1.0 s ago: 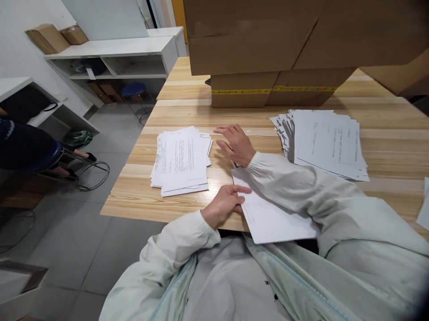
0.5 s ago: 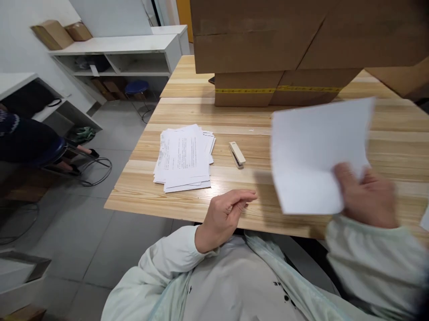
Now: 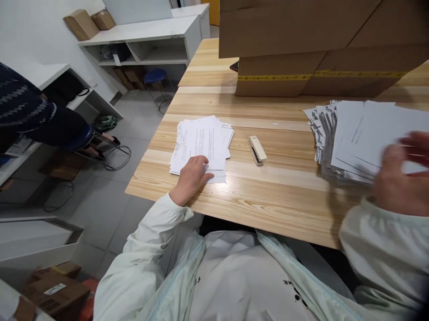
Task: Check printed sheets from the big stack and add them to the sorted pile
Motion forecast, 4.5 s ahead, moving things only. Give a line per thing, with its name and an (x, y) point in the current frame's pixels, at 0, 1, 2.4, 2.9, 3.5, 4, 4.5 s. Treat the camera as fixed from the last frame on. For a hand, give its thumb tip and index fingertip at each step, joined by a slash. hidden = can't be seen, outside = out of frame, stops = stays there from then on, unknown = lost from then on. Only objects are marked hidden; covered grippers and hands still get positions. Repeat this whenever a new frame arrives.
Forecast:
set of white printed sheets: (203, 143) (202, 140) (177, 147) (206, 134) (213, 141) (228, 168) (205, 163)
left hand: (209, 174)/(208, 166) (215, 153)/(208, 155) (162, 148)/(160, 152) (221, 138)/(219, 141) (210, 144)/(212, 149) (200, 164)/(208, 158) (191, 161)/(198, 153)
right hand: (340, 161)/(329, 156) (218, 153)/(210, 147) (222, 159)/(217, 151) (225, 154)/(222, 159) (221, 149)/(221, 155) (242, 173)/(241, 170) (273, 154)/(268, 157)

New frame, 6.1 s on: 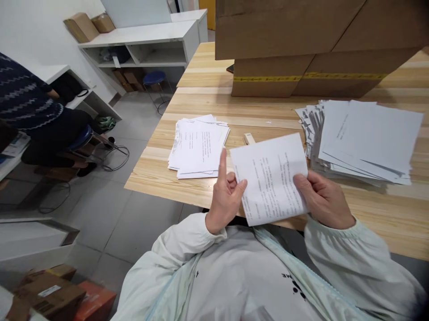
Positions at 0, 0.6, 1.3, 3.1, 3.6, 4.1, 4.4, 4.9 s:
set of white printed sheets: (270, 179) (281, 183) (283, 192) (341, 125) stops
set of white printed sheets: (200, 146) (200, 146) (200, 146) (200, 146) (199, 146) (190, 142) (191, 139) (191, 136)
left hand: (250, 180)/(230, 153) (258, 185)/(265, 176) (260, 184)/(266, 175) (205, 169)/(206, 161) (198, 165)/(200, 166) (206, 144)/(200, 149) stops
right hand: (291, 177)/(290, 187) (304, 180)/(303, 175) (234, 131)/(230, 130) (298, 170)/(297, 160) (215, 143)/(212, 140) (205, 149)/(200, 143) (205, 151)/(201, 141) (203, 156)/(200, 142)

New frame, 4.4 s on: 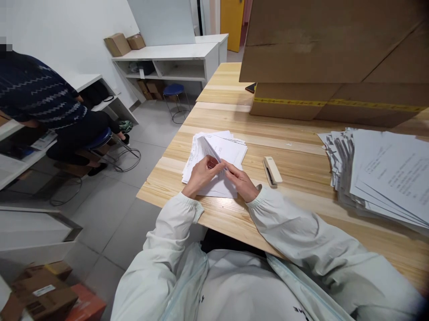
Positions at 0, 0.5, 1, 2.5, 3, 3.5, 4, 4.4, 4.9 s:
set of white printed sheets: (209, 155) (209, 152) (217, 155) (244, 177) (237, 182) (294, 184) (286, 196) (289, 199) (322, 248)
right hand: (224, 170)/(219, 158) (220, 174)/(217, 159) (219, 179)/(230, 151) (267, 177)/(270, 191) (262, 184)/(274, 202) (281, 196)/(295, 171) (285, 201)/(295, 193) (285, 203)/(292, 195) unknown

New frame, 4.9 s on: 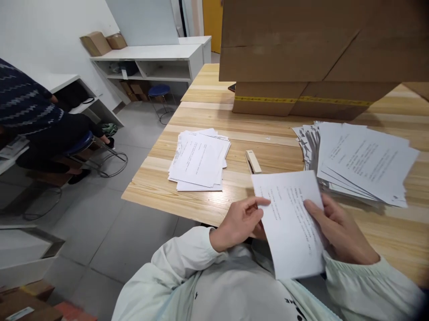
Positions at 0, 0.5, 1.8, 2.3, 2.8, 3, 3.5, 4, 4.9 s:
set of white printed sheets: (291, 223) (281, 205) (274, 216) (315, 185) (351, 158) stops
set of white printed sheets: (200, 160) (200, 160) (200, 160) (200, 160) (200, 160) (200, 160) (200, 160) (199, 154) (195, 152)
left hand: (269, 209)/(270, 198) (265, 209)/(275, 199) (255, 219)/(270, 213) (233, 187)/(238, 176) (208, 185)/(207, 173) (208, 183)/(206, 175) (212, 184)/(206, 174) (214, 173)/(203, 169) (201, 166)/(201, 170)

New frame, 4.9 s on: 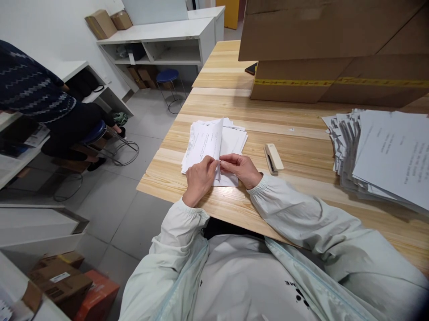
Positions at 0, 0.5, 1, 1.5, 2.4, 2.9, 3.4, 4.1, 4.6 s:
set of white printed sheets: (209, 145) (209, 145) (191, 147) (195, 135) (242, 178) (300, 201) (309, 197) (305, 212) (303, 206)
left hand: (216, 161)/(215, 165) (218, 162)/(215, 165) (186, 161)/(185, 163) (206, 159)/(206, 162) (214, 180)/(220, 169) (256, 192)/(264, 188) (266, 198)/(266, 192) (277, 205)/(288, 200) (274, 196)/(283, 190)
right hand: (218, 164)/(220, 159) (218, 166)/(219, 161) (224, 166)/(222, 153) (225, 153)/(222, 161) (259, 195)/(256, 190) (292, 196)/(303, 185) (310, 198)/(301, 201) (321, 192)/(324, 210) (324, 148)/(309, 148)

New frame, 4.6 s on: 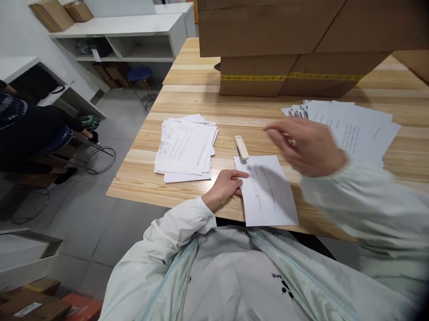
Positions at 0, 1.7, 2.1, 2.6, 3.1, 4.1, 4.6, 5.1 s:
set of white printed sheets: (266, 190) (330, 136) stops
left hand: (242, 184)/(250, 178) (198, 175)/(195, 164) (197, 176)/(196, 166) (202, 174)/(194, 165) (186, 166)/(190, 170) (193, 155)/(190, 157) stops
right hand: (269, 136)/(262, 137) (314, 157)/(313, 143) (209, 162)/(210, 164) (207, 162)/(207, 159) (202, 153)/(202, 150) (193, 160)/(192, 155) (193, 166)/(192, 156) (193, 165)/(192, 155)

